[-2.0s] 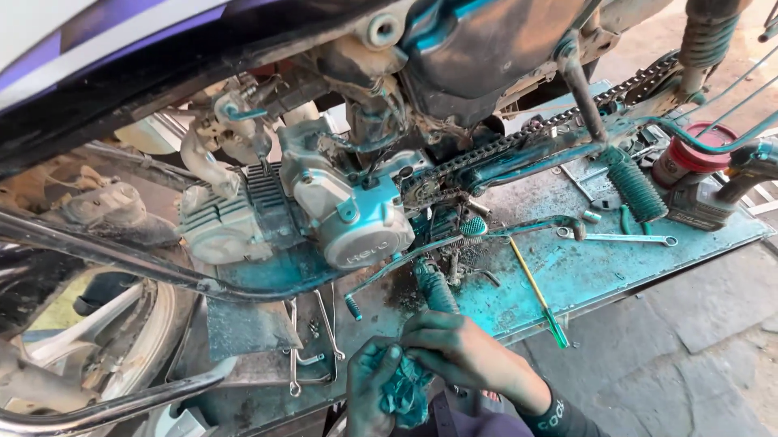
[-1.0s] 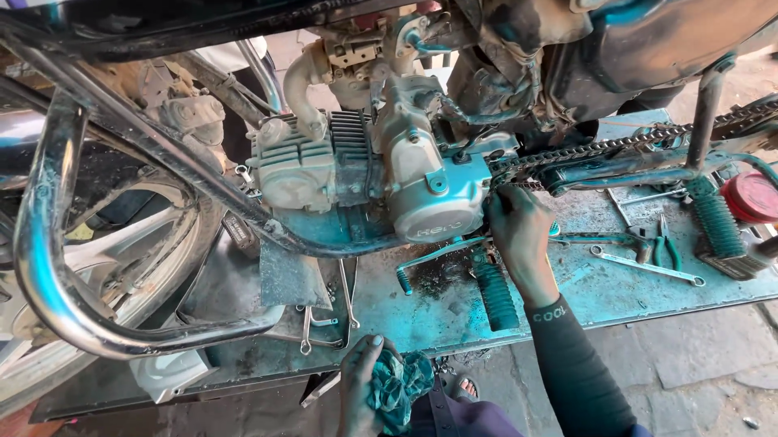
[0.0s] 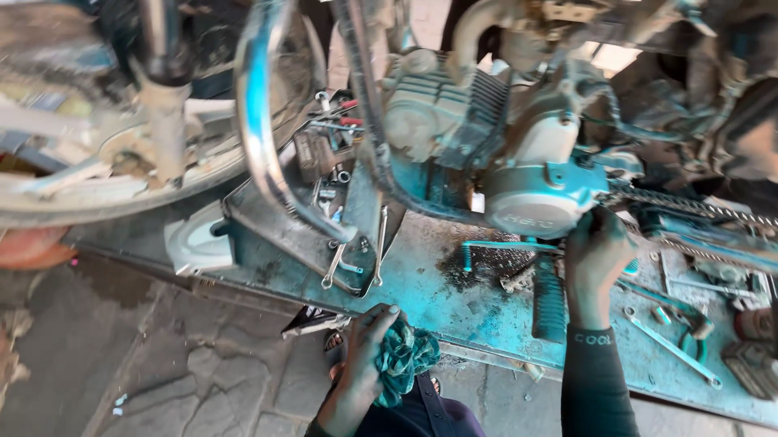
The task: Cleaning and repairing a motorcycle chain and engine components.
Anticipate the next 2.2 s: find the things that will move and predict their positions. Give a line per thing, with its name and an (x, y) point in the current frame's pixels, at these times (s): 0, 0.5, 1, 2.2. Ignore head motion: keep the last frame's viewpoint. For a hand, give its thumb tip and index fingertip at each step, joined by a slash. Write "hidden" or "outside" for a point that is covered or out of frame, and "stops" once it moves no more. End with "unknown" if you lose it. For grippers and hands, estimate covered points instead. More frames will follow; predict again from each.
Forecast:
crumpled greasy rag: (405, 357) (391, 373) (365, 376) (448, 351)
left hand: (395, 310)/(402, 320) (380, 325)/(389, 336) (344, 340)/(356, 339) (451, 328)/(438, 314)
right hand: (588, 213)/(589, 210) (583, 219)/(589, 226) (625, 236)/(619, 232) (465, 319)/(433, 304)

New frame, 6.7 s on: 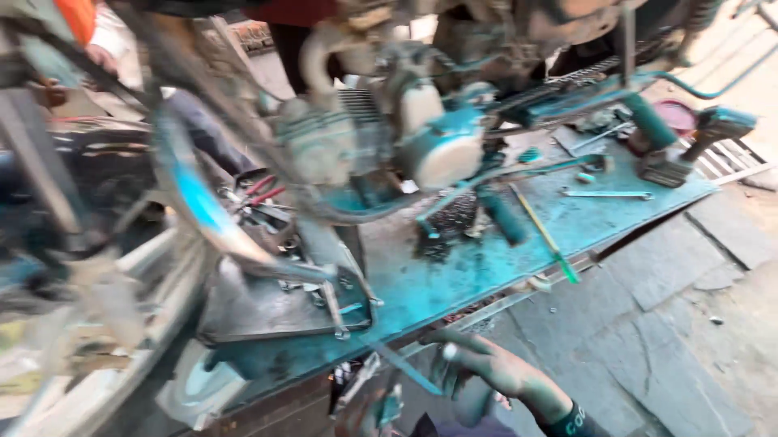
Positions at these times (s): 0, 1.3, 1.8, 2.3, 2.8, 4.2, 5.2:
crumpled greasy rag: hidden (539, 220) (545, 230) (552, 231) (466, 122) (560, 238) (532, 229)
T-handle socket wrench: hidden (549, 180) (549, 194) (548, 191) (556, 202) (546, 200) (543, 204)
right hand: (447, 355)/(424, 345) (595, 230)/(590, 214) (616, 300)/(618, 290) (614, 246)/(646, 212) (609, 251)/(604, 239) (621, 278)/(621, 270) (585, 263)/(584, 238)

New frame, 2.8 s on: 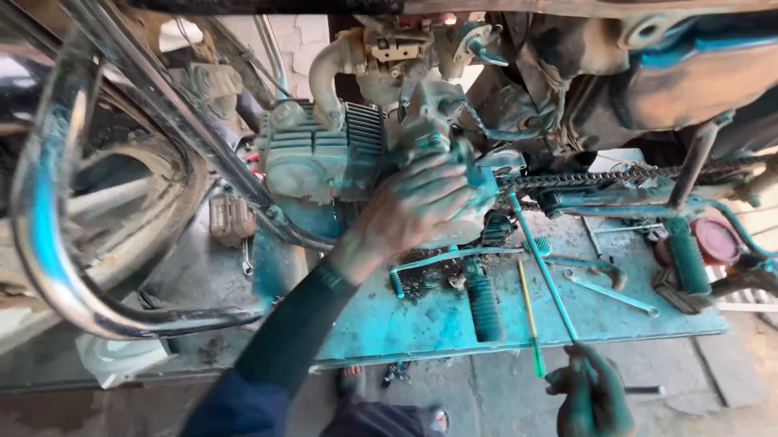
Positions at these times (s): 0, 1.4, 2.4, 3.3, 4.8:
crumpled greasy rag: (468, 182) (536, 329) (509, 308) (531, 319) (530, 307)
T-handle socket wrench: (550, 289) (542, 280) (530, 289) (536, 271) (535, 276)
left hand: (463, 213)/(472, 193) (551, 267)/(556, 286) (524, 250)/(524, 240) (540, 264)/(544, 287) (535, 251)/(542, 264)
right hand: (582, 365)/(582, 349) (589, 393)/(594, 383) (546, 369)/(557, 343) (576, 370)/(584, 356) (572, 398)/(561, 381)

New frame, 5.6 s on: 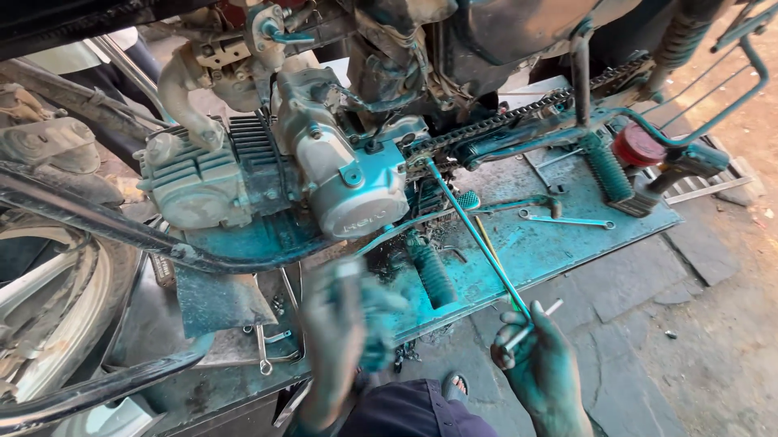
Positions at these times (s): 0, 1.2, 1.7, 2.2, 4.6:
crumpled greasy rag: (378, 322) (430, 270) (522, 379) (516, 374) (476, 360)
left hand: (358, 271)/(362, 260) (506, 277)/(513, 265) (610, 330)/(575, 318) (595, 318)/(565, 316) (585, 329)/(559, 309)
right hand: (541, 307)/(508, 319) (519, 314)/(514, 301) (503, 352)/(496, 340) unknown

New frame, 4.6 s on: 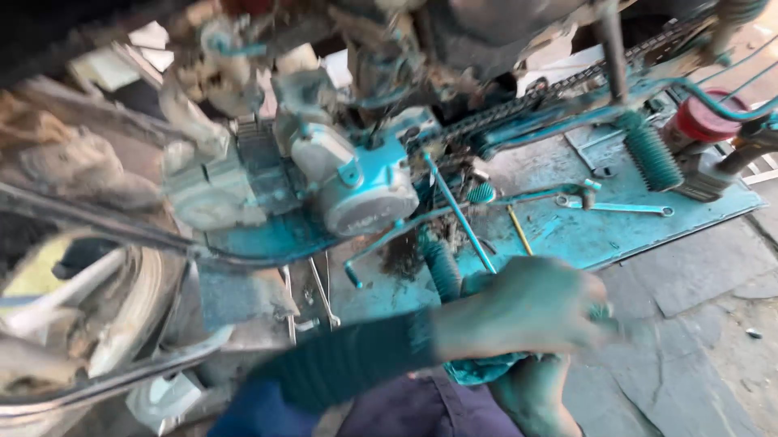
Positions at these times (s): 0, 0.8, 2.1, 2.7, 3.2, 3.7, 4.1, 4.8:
crumpled greasy rag: (484, 367) (460, 277) (508, 355) (511, 372) (456, 291) (449, 271) (460, 271) (552, 348)
T-handle socket wrench: (479, 249) (478, 246) (464, 238) (465, 244) (497, 254) (489, 246) (494, 243) (499, 242)
left hand: (603, 337)/(576, 314) (457, 206)/(442, 172) (526, 350)/(546, 321) (534, 364)/(560, 321) (443, 216)/(438, 219) (461, 198)/(446, 172) (467, 194)/(437, 169) (560, 363)/(592, 320)
right hand: (504, 406)/(490, 417) (519, 319)/(543, 314) (475, 337)/(506, 335) (510, 344)/(524, 339) (521, 302)/(549, 330) (519, 298)/(549, 319) (521, 302)/(552, 313) (553, 312)/(554, 310)

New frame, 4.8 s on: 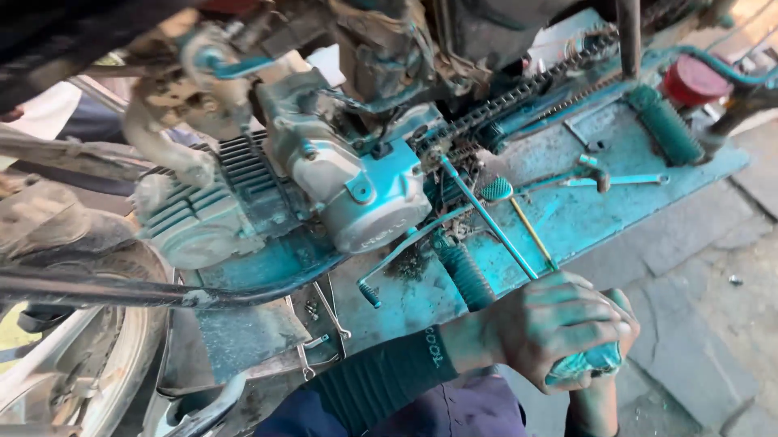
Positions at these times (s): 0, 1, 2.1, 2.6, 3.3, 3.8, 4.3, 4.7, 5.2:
crumpled greasy rag: (583, 363) (584, 359) (478, 281) (465, 288) (549, 356) (572, 377) (473, 358) (454, 296) (449, 266)
T-handle socket wrench: (511, 248) (498, 239) (502, 252) (508, 252) (489, 243) (489, 237) (504, 288) (480, 256) (475, 225)
left hand: (593, 377)/(625, 333) (585, 380)/(615, 318) (469, 208)/(468, 199) (460, 230)/(442, 202) (563, 356)/(581, 339) (589, 361)/(591, 351) (445, 328)/(458, 319) (453, 231)/(425, 193) (457, 245)/(442, 214)
right hand: (570, 313)/(571, 311) (554, 307)/(555, 311) (543, 310)/(577, 335) (538, 314)/(580, 340) (544, 335)/(558, 316) (528, 339)/(545, 349) (557, 357)/(589, 389) (527, 305)/(558, 340) (512, 281)/(553, 310)

